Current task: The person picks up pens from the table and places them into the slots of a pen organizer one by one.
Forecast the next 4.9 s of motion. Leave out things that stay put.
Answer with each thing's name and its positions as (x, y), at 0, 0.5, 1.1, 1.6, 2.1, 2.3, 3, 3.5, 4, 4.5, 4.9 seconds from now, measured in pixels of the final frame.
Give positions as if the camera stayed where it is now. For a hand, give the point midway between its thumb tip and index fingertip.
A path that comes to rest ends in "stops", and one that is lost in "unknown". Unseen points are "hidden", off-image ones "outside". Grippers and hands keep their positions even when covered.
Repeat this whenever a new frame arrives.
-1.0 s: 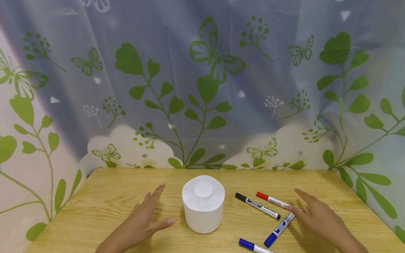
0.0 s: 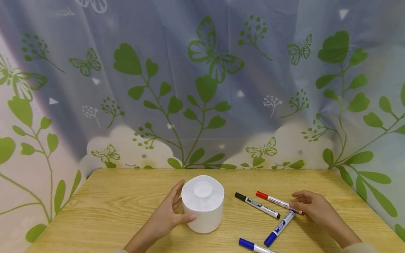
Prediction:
red-capped marker: (278, 202) (278, 202) (278, 202) (279, 201) (281, 197) (283, 195) (283, 188) (278, 187) (266, 184) (248, 180) (235, 182)
right hand: (285, 194) (284, 197) (282, 201) (283, 201) (285, 195) (286, 192) (283, 183) (277, 175) (270, 166) (255, 163) (241, 164)

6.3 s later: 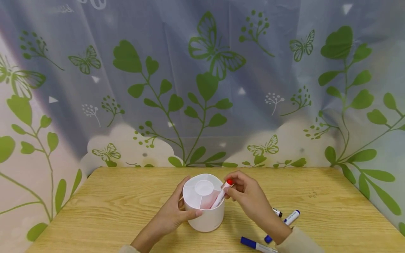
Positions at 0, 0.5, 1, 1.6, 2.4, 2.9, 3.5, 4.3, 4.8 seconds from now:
red-capped marker: (220, 197) (220, 197) (220, 197) (220, 198) (213, 204) stops
right hand: (223, 181) (221, 183) (220, 185) (220, 185) (249, 186) (268, 193) (281, 202) (288, 212) (289, 215)

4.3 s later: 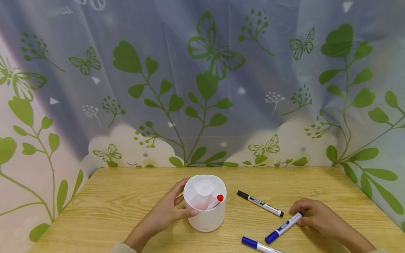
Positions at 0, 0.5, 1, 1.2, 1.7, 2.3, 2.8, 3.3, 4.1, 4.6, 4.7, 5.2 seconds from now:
blue-capped marker: (284, 228) (279, 222) (279, 218) (276, 217) (271, 210) (265, 205) (259, 191) (251, 180) (230, 185) (223, 191) (222, 191) (222, 194)
right hand: (289, 212) (290, 215) (288, 209) (285, 206) (278, 197) (270, 185) (266, 170) (260, 161) (238, 167) (229, 171) (228, 172) (226, 176)

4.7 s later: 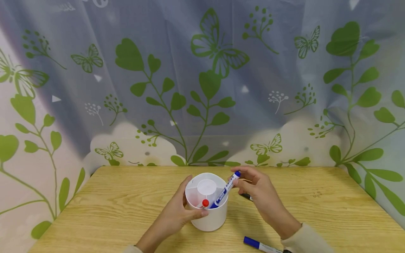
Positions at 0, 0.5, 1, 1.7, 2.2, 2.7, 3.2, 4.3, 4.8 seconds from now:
blue-capped marker: (225, 191) (225, 194) (224, 196) (226, 198) (226, 197) (223, 200) stops
right hand: (231, 171) (229, 175) (225, 181) (224, 183) (225, 181) (240, 180) (259, 182) (270, 199) (270, 203)

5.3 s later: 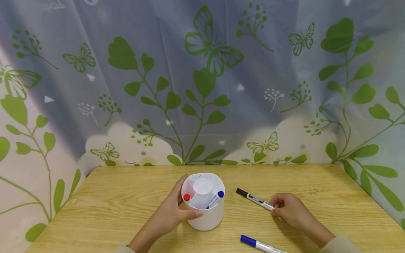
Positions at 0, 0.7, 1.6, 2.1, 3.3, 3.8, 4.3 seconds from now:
black-capped marker: (259, 201) (261, 193) (258, 185) (255, 179) (227, 182) (223, 186) (221, 191)
right hand: (267, 206) (267, 191) (264, 169) (263, 160) (237, 163) (232, 167) (226, 173)

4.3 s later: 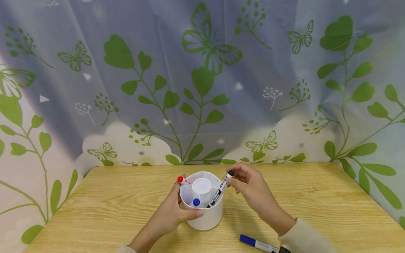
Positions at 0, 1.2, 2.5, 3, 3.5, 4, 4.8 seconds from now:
black-capped marker: (220, 191) (218, 196) (208, 203) stops
right hand: (225, 172) (219, 184) (241, 189) (259, 209) (270, 220) (273, 232) (272, 240)

